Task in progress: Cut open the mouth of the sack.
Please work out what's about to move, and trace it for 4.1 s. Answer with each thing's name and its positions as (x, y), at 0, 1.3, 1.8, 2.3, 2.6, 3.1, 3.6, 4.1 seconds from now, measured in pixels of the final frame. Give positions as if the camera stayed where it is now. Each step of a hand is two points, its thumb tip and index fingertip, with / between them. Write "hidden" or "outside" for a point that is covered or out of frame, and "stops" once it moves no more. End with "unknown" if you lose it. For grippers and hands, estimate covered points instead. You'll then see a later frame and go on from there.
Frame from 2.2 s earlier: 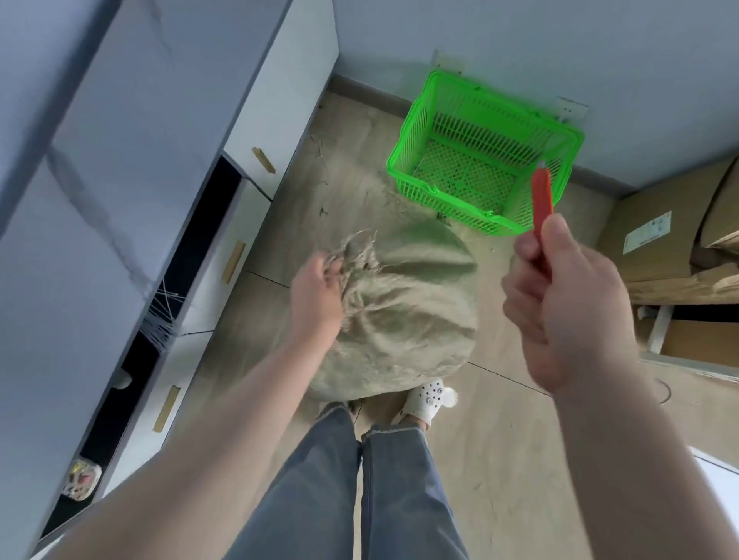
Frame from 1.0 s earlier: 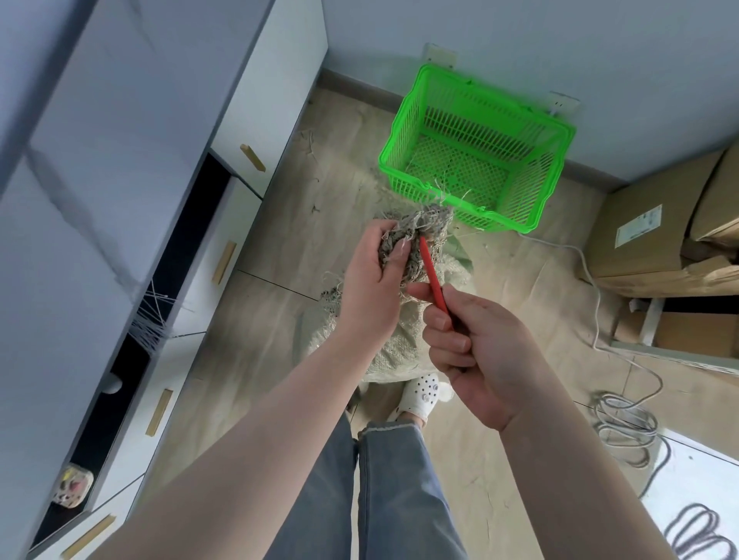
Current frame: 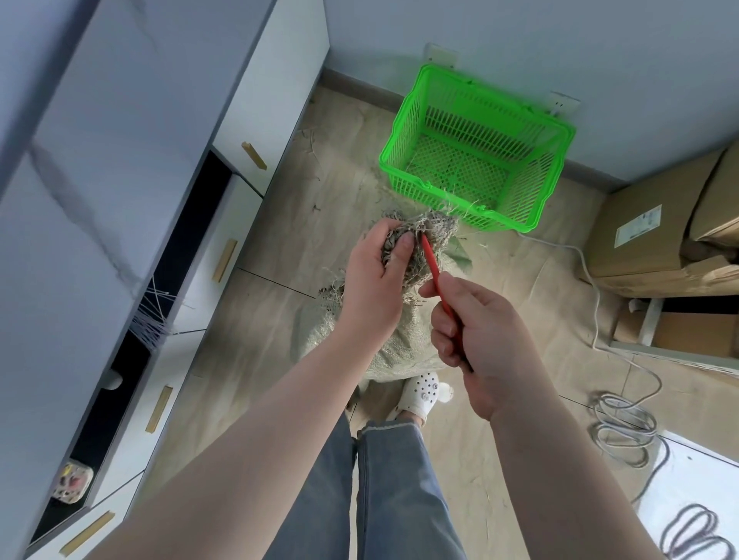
gray-green woven sack: (406, 314) (403, 289) (407, 295) (403, 295) (405, 295) (401, 308) stops
red utility knife: (439, 286) (508, 213) (526, 202) (439, 290) (441, 301) (438, 265) (443, 280) (442, 267)
left hand: (408, 233)/(419, 243) (365, 236)/(381, 190) (382, 251)/(402, 208) (414, 243)/(399, 187) (412, 241)/(399, 186) (416, 241)/(430, 240) (398, 243)/(405, 250) (407, 239)/(410, 253)
right hand: (442, 274)/(423, 296) (444, 238)/(490, 238) (459, 218)/(501, 222) (445, 303)/(425, 323) (440, 294)/(424, 314) (439, 258)/(421, 275) (445, 280)/(429, 299) (444, 262)/(427, 285)

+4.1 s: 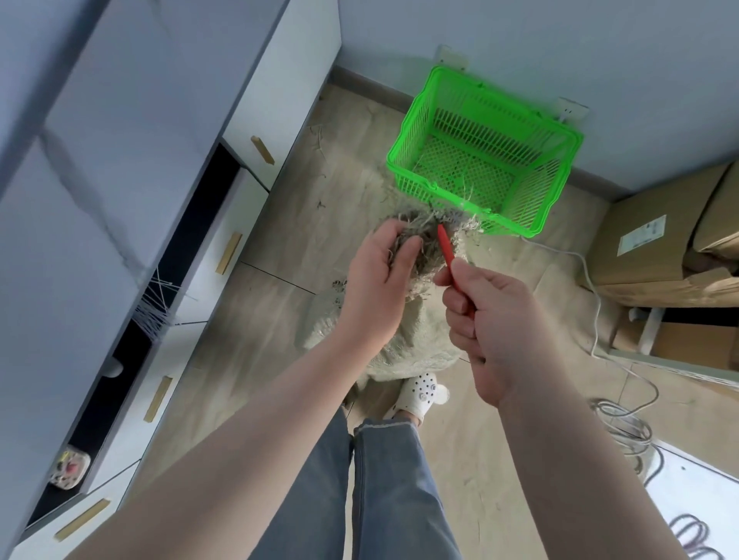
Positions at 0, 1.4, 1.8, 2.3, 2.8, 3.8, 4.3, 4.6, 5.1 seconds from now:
red utility knife: (451, 266) (458, 284) (454, 283) (448, 272) (454, 282) (455, 273) (470, 263) (452, 279) (449, 288)
left hand: (417, 237)/(419, 251) (399, 212)/(412, 231) (411, 222)/(421, 244) (412, 220)/(412, 252) (398, 217)/(399, 247) (411, 241)/(415, 256) (422, 230)/(417, 261) (407, 229)/(410, 261) (402, 219)/(412, 230)
right hand: (454, 261)/(437, 283) (462, 280)/(449, 300) (456, 271)/(441, 289) (449, 264)/(431, 284) (459, 281)/(441, 301) (464, 269)/(446, 292) (475, 260)/(455, 279) (457, 281)/(438, 307) (454, 285)/(436, 307)

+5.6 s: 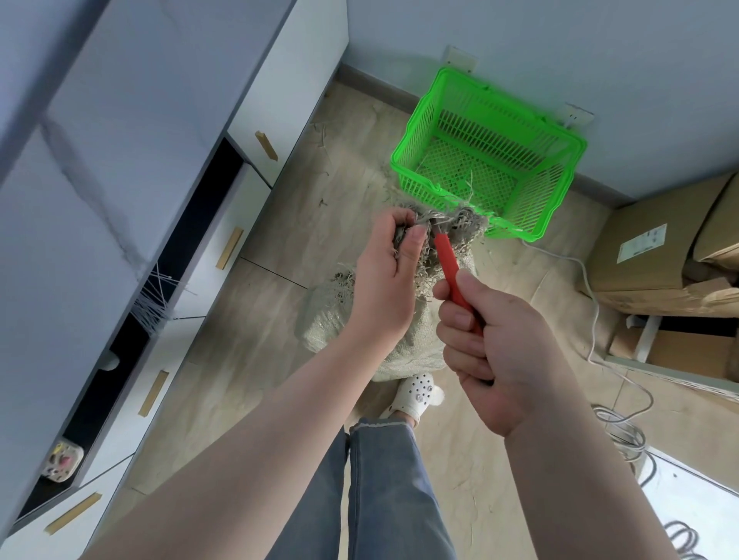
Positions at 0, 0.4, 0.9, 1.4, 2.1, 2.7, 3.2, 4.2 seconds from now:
gray-green woven sack: (420, 309) (423, 315) (413, 313) (417, 304) (417, 305) (421, 320) (401, 299) (422, 278)
red utility knife: (454, 282) (458, 257) (478, 252) (472, 264) (477, 261) (476, 258) (611, 203) (532, 226)
left hand: (418, 224)/(423, 231) (420, 229)/(423, 258) (422, 216)/(458, 229) (439, 224)/(434, 244) (435, 226)/(446, 244) (439, 241)/(431, 267) (355, 251)/(366, 260) (451, 226)/(377, 224)
right hand: (458, 272)/(439, 292) (465, 256)/(446, 278) (485, 244)/(468, 262) (477, 259)/(459, 284) (482, 255)/(464, 277) (480, 253)/(464, 271) (616, 192)/(594, 212) (484, 224)/(509, 235)

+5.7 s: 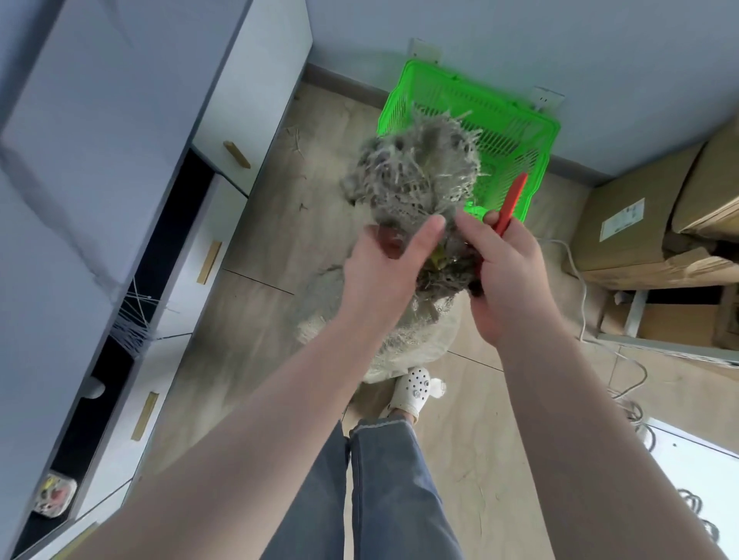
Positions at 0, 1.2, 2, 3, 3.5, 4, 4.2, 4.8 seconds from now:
gray-green woven sack: (418, 272) (414, 282) (414, 279) (399, 284) (401, 286) (406, 308) (400, 304) (389, 310)
red utility knife: (508, 208) (550, 198) (542, 193) (443, 278) (439, 274) (442, 257) (441, 262) (520, 200)
left hand: (444, 214)/(407, 231) (437, 240)/(418, 233) (414, 231)/(403, 241) (408, 230)/(398, 233) (415, 234)/(406, 250) (419, 224)/(436, 244) (408, 222)/(408, 224) (371, 260)/(370, 256)
right hand: (454, 210)/(479, 223) (478, 209)/(523, 213) (467, 201)/(511, 207) (451, 279)/(444, 314) (444, 270)/(433, 300) (449, 254)/(434, 281) (447, 260)/(434, 288) (532, 189)/(515, 216)

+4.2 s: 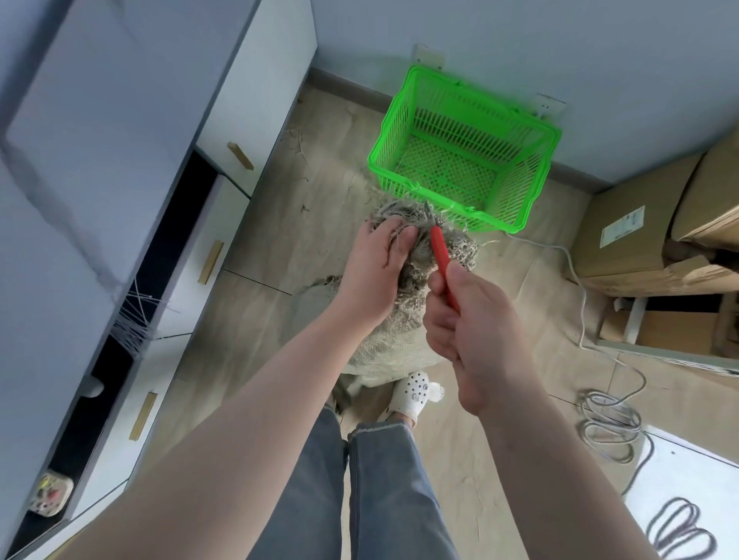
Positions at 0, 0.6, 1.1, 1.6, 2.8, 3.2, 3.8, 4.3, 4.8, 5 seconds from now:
gray-green woven sack: (402, 307) (391, 312) (400, 287) (408, 290) (399, 305) (407, 299) (388, 302) (393, 289) (408, 274) (421, 278)
red utility knife: (445, 266) (524, 205) (541, 243) (555, 210) (458, 249) (465, 265) (607, 225) (530, 260) (533, 241) (532, 232)
left hand: (412, 225)/(412, 227) (374, 263)/(373, 259) (354, 229)/(359, 179) (392, 235)/(379, 222) (418, 239)/(419, 236) (398, 230)/(408, 237) (369, 239)/(363, 227) (338, 216)/(352, 199) (384, 256)/(366, 241) (436, 256)/(426, 262)
right hand: (450, 264)/(437, 291) (535, 195)/(519, 221) (489, 242)/(517, 252) (487, 227)/(525, 231) (462, 247)/(453, 287) (467, 258)/(460, 291) (590, 215)/(572, 254) (458, 265)/(500, 269) (489, 248)/(520, 249) (489, 242)/(521, 243)

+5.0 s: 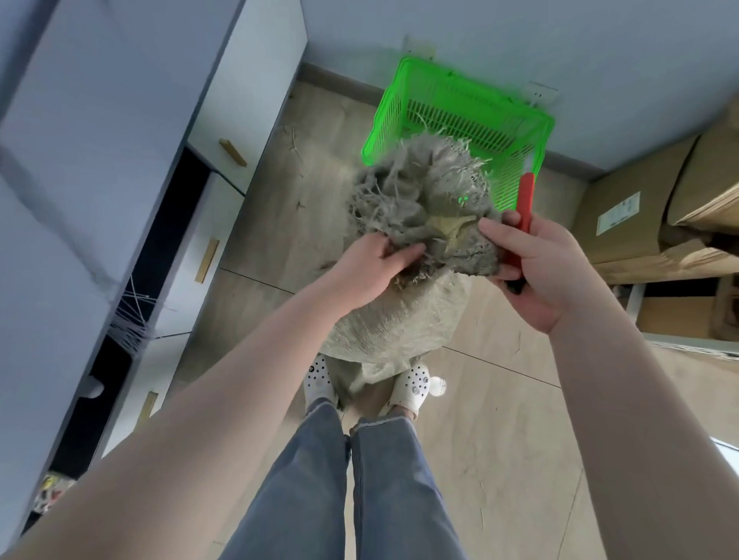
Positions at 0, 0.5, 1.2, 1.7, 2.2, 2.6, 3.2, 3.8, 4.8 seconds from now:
gray-green woven sack: (413, 266) (421, 253) (427, 259) (421, 279) (411, 286) (406, 290) (409, 297) (401, 317) (416, 308)
red utility knife: (523, 215) (517, 235) (562, 154) (540, 179) (541, 202) (449, 290) (446, 278) (454, 277) (472, 270)
left hand: (428, 242)/(419, 250) (391, 235)/(407, 239) (437, 187)/(414, 174) (412, 247)/(407, 229) (425, 250)/(417, 244) (414, 246)/(401, 235) (421, 255)/(409, 247) (437, 268)/(447, 259) (449, 232)/(450, 246)
right hand: (480, 226)/(512, 226) (445, 242)/(486, 248) (479, 183)/(532, 177) (462, 206)/(511, 205) (502, 198)/(513, 226) (454, 298)/(453, 339) (447, 280)/(438, 317) (459, 278)/(456, 315) (471, 255)/(459, 278)

